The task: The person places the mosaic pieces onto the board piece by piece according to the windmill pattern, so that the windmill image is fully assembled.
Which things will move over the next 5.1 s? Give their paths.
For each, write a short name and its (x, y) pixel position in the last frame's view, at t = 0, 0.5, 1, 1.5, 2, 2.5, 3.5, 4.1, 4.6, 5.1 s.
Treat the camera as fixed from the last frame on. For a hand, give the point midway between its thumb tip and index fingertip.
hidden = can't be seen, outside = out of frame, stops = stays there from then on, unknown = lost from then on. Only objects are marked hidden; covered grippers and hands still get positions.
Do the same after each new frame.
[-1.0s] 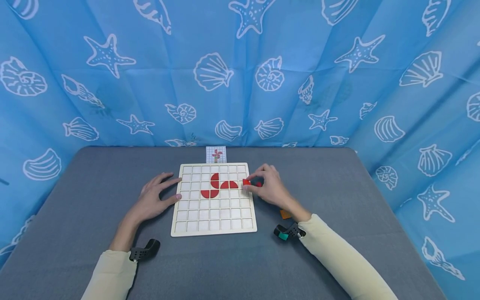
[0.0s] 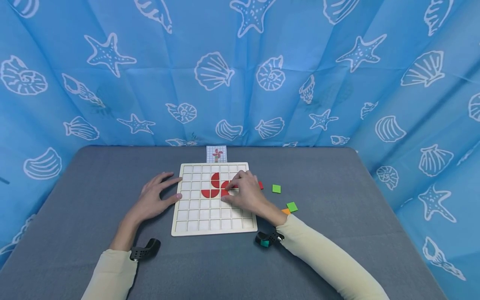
right hand: (228, 196) (228, 195) (239, 188) (260, 185) (264, 188) (263, 189) (263, 190) (260, 191) (264, 191) (265, 193)

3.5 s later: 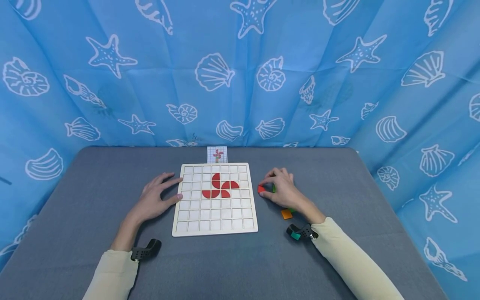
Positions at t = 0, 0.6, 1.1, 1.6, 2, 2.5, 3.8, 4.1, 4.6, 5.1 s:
red quarter-circle tile: (261, 189) (258, 190) (262, 190) (263, 192) (250, 195) (226, 206) stops
right hand: (264, 190) (260, 191) (264, 192) (265, 194) (253, 197) (229, 208) (255, 190) (271, 188) (281, 189) (273, 190)

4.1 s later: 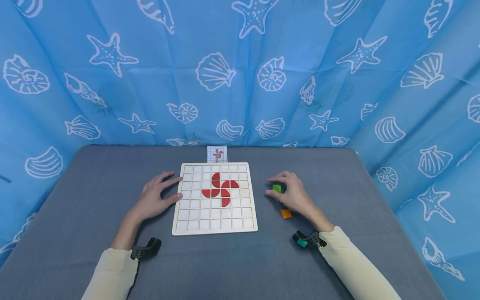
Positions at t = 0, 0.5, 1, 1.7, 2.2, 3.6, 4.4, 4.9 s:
green square tile: (277, 188) (277, 188) (270, 188) (226, 198) (216, 202) stops
right hand: (271, 187) (281, 189) (273, 189) (229, 201) (218, 204) (237, 200) (287, 205) (289, 215)

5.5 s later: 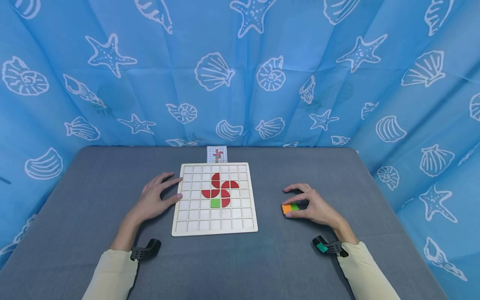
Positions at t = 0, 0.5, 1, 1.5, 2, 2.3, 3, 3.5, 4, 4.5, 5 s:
orange square tile: (287, 209) (271, 204) (233, 210) (216, 213) stops
right hand: (289, 210) (272, 206) (235, 213) (218, 215) (217, 215) (222, 212) (263, 199) (288, 199) (298, 204) stops

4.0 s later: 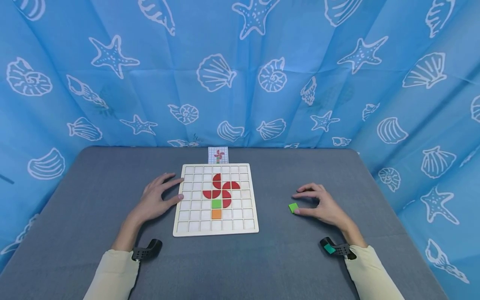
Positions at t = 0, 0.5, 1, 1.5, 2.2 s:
green square tile: (293, 208) (293, 208) (293, 208) (281, 203) hidden
right hand: (299, 205) (300, 208) (300, 209) (288, 205) unknown

